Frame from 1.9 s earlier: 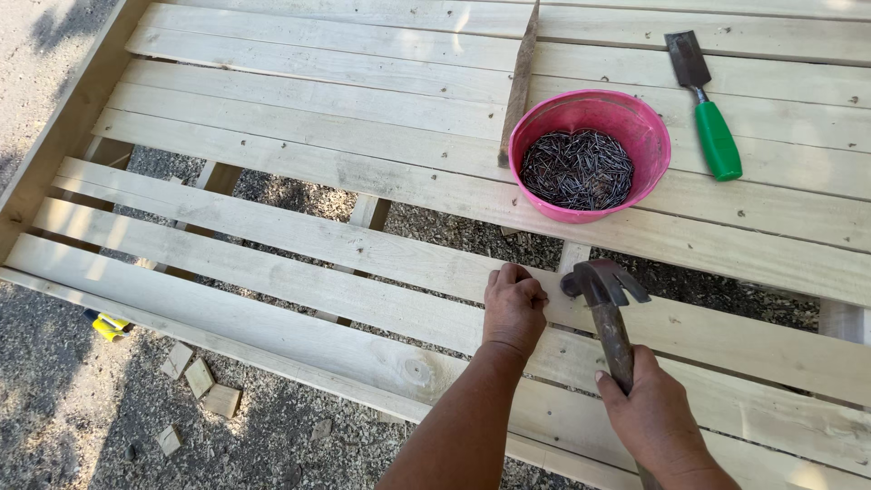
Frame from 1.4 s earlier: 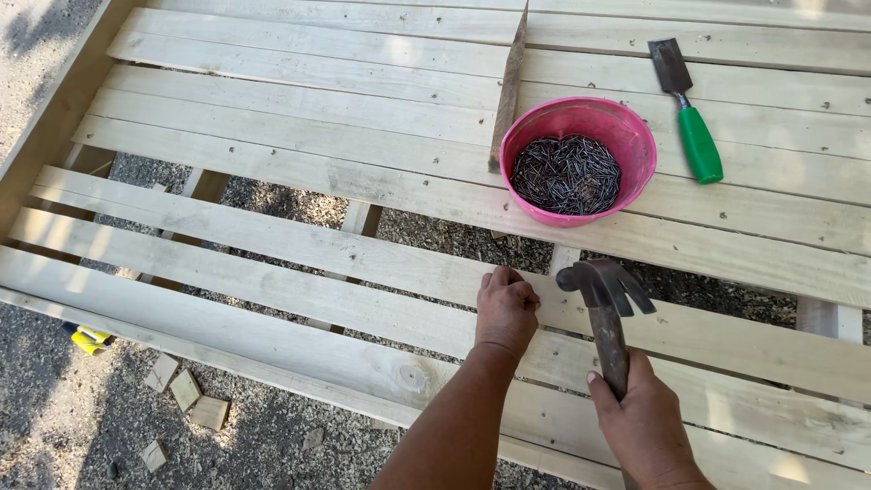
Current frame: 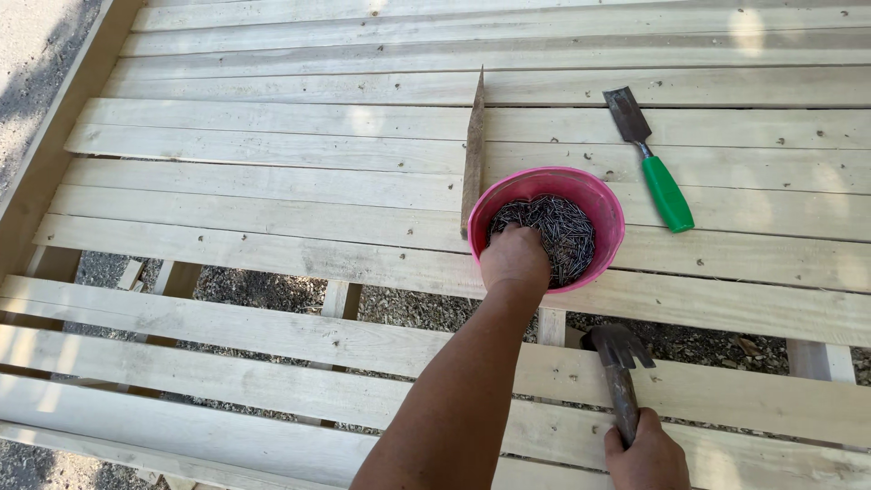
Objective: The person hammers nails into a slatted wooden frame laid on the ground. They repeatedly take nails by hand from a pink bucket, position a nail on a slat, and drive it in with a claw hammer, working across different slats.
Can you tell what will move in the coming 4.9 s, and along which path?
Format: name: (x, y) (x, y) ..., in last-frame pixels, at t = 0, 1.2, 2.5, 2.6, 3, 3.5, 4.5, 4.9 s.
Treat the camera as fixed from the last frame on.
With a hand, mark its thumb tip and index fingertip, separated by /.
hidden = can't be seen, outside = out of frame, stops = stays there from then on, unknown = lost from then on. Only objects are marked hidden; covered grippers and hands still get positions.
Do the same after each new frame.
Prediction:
claw hammer: (619, 378) (603, 382) (631, 311) (631, 311) (629, 319) (616, 318) (638, 310) (640, 324)
left hand: (532, 246)/(536, 246) (502, 205)/(503, 198) (546, 283)/(546, 279) (545, 283)/(547, 280) (550, 289)/(552, 285) (548, 287)/(547, 285) (562, 287)/(562, 276) (552, 285)/(557, 280)
right hand: (613, 432)/(637, 428) (598, 436)/(619, 430) (627, 355)/(649, 356) (624, 355)/(646, 355) (621, 361)/(640, 364) (617, 365)/(632, 356) (634, 359)/(651, 354) (634, 373)/(652, 369)

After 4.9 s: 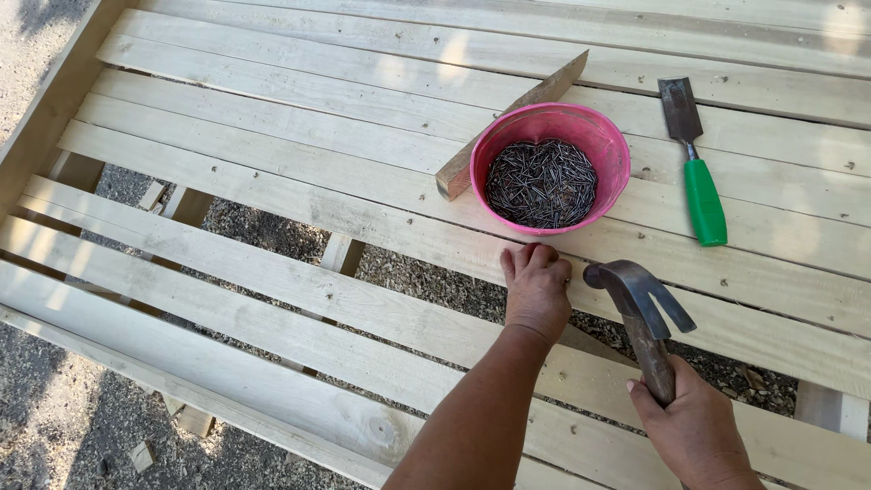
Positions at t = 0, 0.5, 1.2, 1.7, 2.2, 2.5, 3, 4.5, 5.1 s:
claw hammer: (645, 338) (633, 325) (636, 337) (626, 345) (624, 350) (625, 344) (627, 346) (620, 347) (638, 381)
long pale wooden slat: (449, 246) (450, 250) (442, 275) (434, 273) (434, 275) (443, 274) stops
left hand: (562, 282)/(569, 277) (534, 289)/(533, 253) (543, 294)/(528, 281) (545, 289)/(529, 281) (542, 286)/(529, 279) (527, 278)/(527, 281) (527, 283)/(524, 286) (525, 288)/(528, 285) (526, 293)/(529, 286)
right hand: (628, 385)/(648, 385) (617, 373)/(633, 373) (615, 392)/(631, 398) (615, 403)/(633, 396) (614, 402)/(632, 392) (610, 399)/(633, 397) (615, 396)/(636, 385) (650, 434)/(665, 403) (656, 445)/(663, 412)

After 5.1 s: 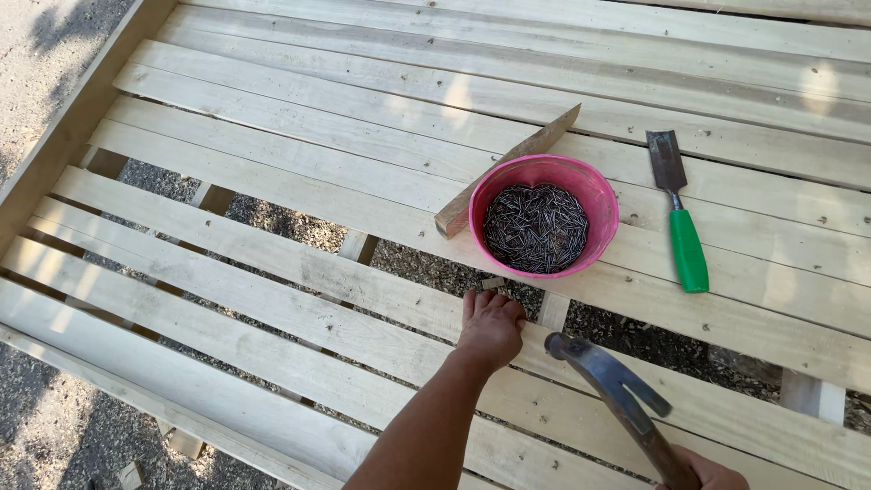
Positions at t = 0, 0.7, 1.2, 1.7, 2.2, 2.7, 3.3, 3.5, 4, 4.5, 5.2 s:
claw hammer: (629, 408) (646, 383) (627, 391) (621, 392) (619, 386) (614, 361) (623, 352) (622, 353) (616, 362) (592, 337) (631, 328)
pink bucket of nails: (543, 216) (514, 192) (488, 169) stops
left hand: (520, 320)/(523, 313) (486, 246)/(468, 228) (486, 229)/(492, 206) (500, 222)/(501, 215) (484, 196)/(490, 193) (494, 189)/(493, 186) (551, 271)/(551, 268) (551, 272)/(552, 271) (556, 279)/(556, 278) (551, 279)/(551, 278) (533, 281)/(534, 282)
right hand: (645, 474)/(653, 440) (595, 437)/(626, 446) (582, 428)/(612, 438) (582, 429)/(609, 437) (586, 453)/(610, 457) (580, 429)/(595, 440) (605, 431)/(622, 440) (601, 429)/(619, 438) (592, 439)/(616, 437) (578, 410)/(595, 415) (597, 410)/(614, 425)

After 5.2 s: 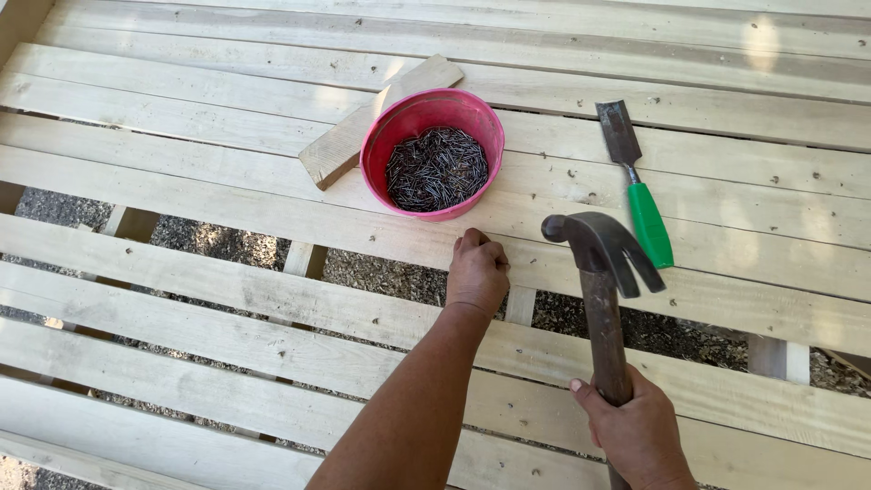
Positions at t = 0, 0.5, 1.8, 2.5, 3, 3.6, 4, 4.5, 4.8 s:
claw hammer: (602, 302) (587, 308) (577, 309) (577, 305) (576, 307) (575, 311) stops
left hand: (501, 265)/(502, 267) (509, 250)/(510, 252) (450, 193)/(456, 188) (434, 207)/(440, 178) (437, 207)/(445, 192) (436, 203)/(440, 194) (437, 201)/(443, 193) (438, 197)/(443, 187) (438, 193)/(443, 186)
right hand: (577, 389)/(594, 400) (575, 383)/(591, 383) (573, 380)/(586, 384) (571, 376)/(584, 382) (571, 381)/(585, 389) stops

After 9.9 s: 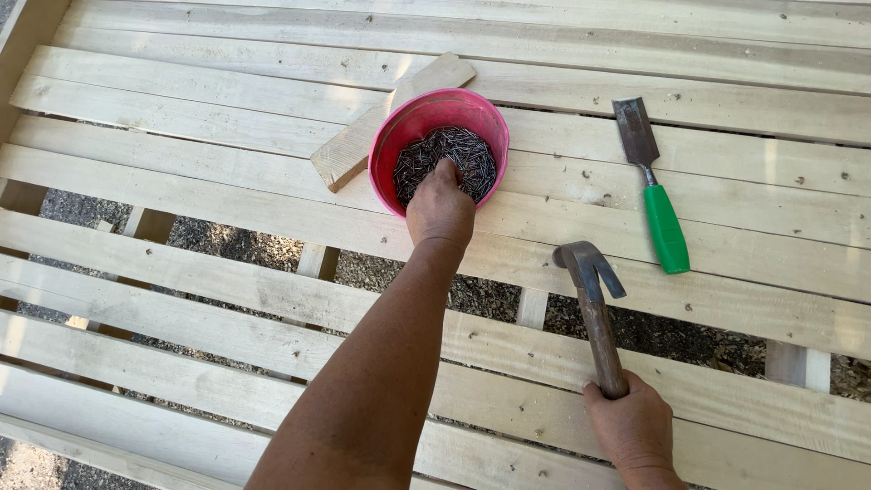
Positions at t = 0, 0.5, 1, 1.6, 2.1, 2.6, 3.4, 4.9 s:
claw hammer: (593, 313) (595, 314) (692, 309) (629, 317) (618, 315) (621, 316) (605, 302) (596, 274)
left hand: (450, 190)/(456, 182) (515, 179)/(519, 174) (542, 223)/(543, 219) (541, 223)/(541, 223) (544, 227)/(545, 225) (549, 227)/(547, 226) (550, 232)/(548, 231) (535, 254)/(527, 233)
right hand: (588, 385)/(601, 393) (582, 383)/(599, 396) (641, 370)/(649, 400) (593, 386)/(606, 407) (587, 384)/(600, 405) (589, 386)/(601, 407) (577, 375)/(593, 385) (572, 343)/(588, 360)

